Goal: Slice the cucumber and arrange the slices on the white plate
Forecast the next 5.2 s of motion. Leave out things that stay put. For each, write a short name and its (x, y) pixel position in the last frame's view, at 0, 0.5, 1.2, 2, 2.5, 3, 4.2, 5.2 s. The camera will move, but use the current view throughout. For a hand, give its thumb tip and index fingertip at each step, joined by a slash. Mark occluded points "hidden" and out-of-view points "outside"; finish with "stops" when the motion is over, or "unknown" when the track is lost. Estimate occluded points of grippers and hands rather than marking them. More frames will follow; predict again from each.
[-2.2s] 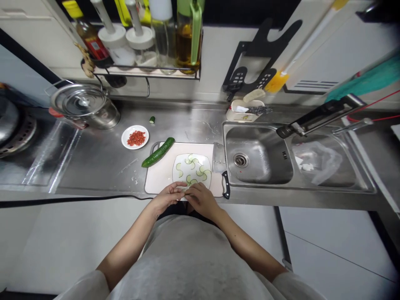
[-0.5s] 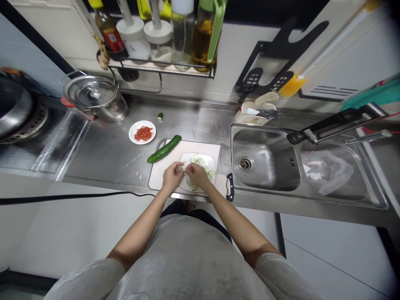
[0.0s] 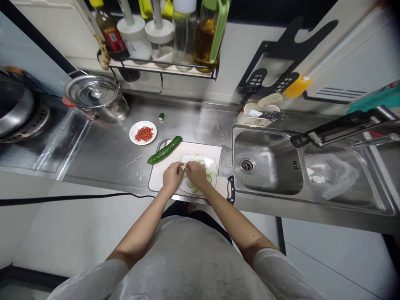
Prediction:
small red chili piece: hidden hidden hidden hidden hidden hidden (155, 127) (202, 155)
left hand: (180, 169)/(183, 165) (181, 170)/(182, 166) (182, 169)/(181, 168) (177, 166)/(177, 163) (156, 155)/(157, 154) (145, 130)/(147, 128) (159, 127)/(161, 127) (198, 155)/(198, 154)
right hand: (187, 167)/(188, 168) (186, 166)/(188, 167) (190, 170)/(188, 170) (196, 170)/(195, 170) (209, 178)/(208, 177) (212, 176)/(210, 176) (216, 173)/(214, 173) (204, 155)/(204, 158)

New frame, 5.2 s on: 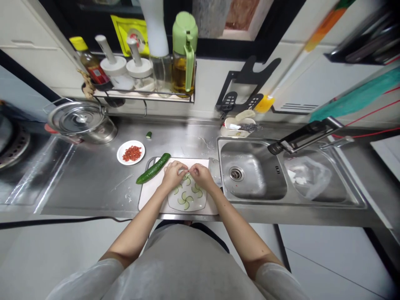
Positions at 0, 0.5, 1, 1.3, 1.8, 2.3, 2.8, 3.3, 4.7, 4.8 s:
left hand: (186, 170)/(186, 169) (184, 174)/(183, 173) (185, 175)/(184, 175) (185, 175)/(184, 174) (182, 173)/(182, 172) (141, 159)/(141, 159) (126, 158)/(126, 157) (128, 156)/(130, 156) (126, 155)/(126, 155) (125, 153)/(124, 155)
right hand: (192, 170)/(191, 172) (190, 175)/(189, 178) (189, 174)/(190, 176) (190, 174)/(190, 175) (196, 172)/(195, 173) (210, 177)/(210, 180) (211, 179)/(211, 181) (210, 180)/(210, 182) (209, 183)/(208, 185) (209, 183)/(208, 185)

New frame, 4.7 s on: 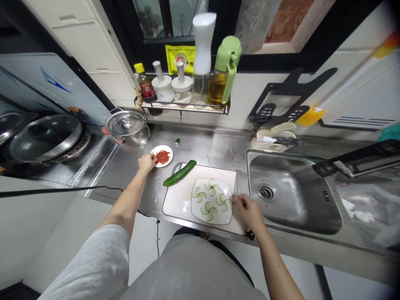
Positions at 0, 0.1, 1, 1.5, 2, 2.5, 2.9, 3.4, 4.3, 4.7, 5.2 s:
small red chili piece: hidden hidden hidden (174, 160) (207, 186) (231, 198) (223, 200) stops
left hand: (156, 159)/(155, 159) (155, 157)/(154, 158) (158, 160)/(157, 160) (174, 161)/(175, 159) (207, 188)/(207, 188) (212, 199)/(211, 198) (205, 207)/(204, 205) (200, 207)/(200, 206) (202, 213)/(200, 208) (208, 228)/(209, 217) (208, 229)/(207, 220)
right hand: (236, 198)/(234, 200) (236, 199)/(234, 200) (235, 199)/(233, 201) (228, 194)/(227, 196) (211, 190)/(206, 190) (232, 200)/(230, 201) (227, 204)/(224, 204) (225, 203)/(224, 203) (229, 211)/(227, 212) (208, 227)/(206, 226) (209, 230)/(207, 230)

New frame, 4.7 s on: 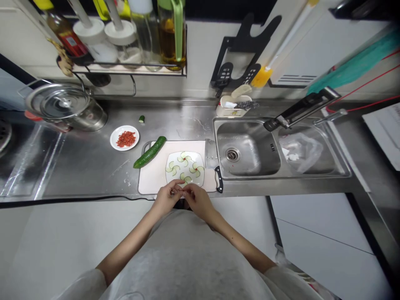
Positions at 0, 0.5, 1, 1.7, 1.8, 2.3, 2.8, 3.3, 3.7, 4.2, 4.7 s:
small red chili piece: (182, 189) (182, 192) (187, 182) (184, 179) stops
left hand: (184, 192)/(184, 183) (184, 193)/(183, 186) (178, 183)/(178, 178) (181, 178)/(180, 178) (181, 179)/(180, 179) (182, 179)/(180, 179) (182, 178)/(181, 178) (183, 178)/(181, 177) (170, 164)/(169, 163) (125, 138)/(126, 137) (131, 135)/(132, 136)
right hand: (183, 192)/(182, 192) (185, 194)/(184, 195) (188, 183)/(187, 183) (186, 178)/(186, 181) (186, 178)/(186, 181) (187, 177)/(187, 178) (187, 177)/(188, 178) (192, 173)/(193, 174) (198, 170)/(199, 172) (204, 166)/(205, 168) (206, 167)/(207, 169)

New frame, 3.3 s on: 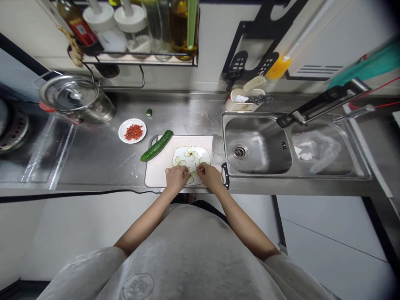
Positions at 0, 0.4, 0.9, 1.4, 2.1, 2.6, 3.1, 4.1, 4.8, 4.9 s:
small red chili piece: hidden hidden hidden (135, 127) (150, 127) (176, 146) (182, 145) (177, 162) stops
left hand: (188, 173)/(187, 172) (176, 158)/(176, 158) (132, 131)/(133, 130) (138, 129)/(139, 130) (152, 127)/(153, 127) (177, 148)/(176, 144) (177, 148)/(177, 142) (174, 161)/(174, 160) stops
right hand: (198, 169)/(198, 170) (205, 166)/(205, 168) (211, 162)/(212, 165) (213, 163)/(214, 166) (197, 153)/(197, 156) (181, 149)/(180, 148) (187, 145)/(187, 146) (181, 160)/(181, 163) stops

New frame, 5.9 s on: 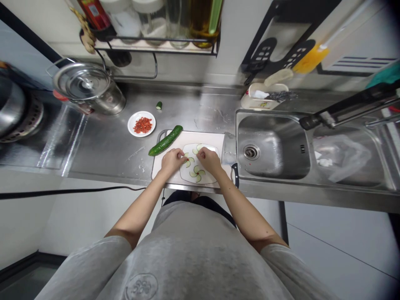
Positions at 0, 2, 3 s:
right hand: (199, 155)/(198, 156) (212, 200)/(203, 191) (226, 168)/(219, 166)

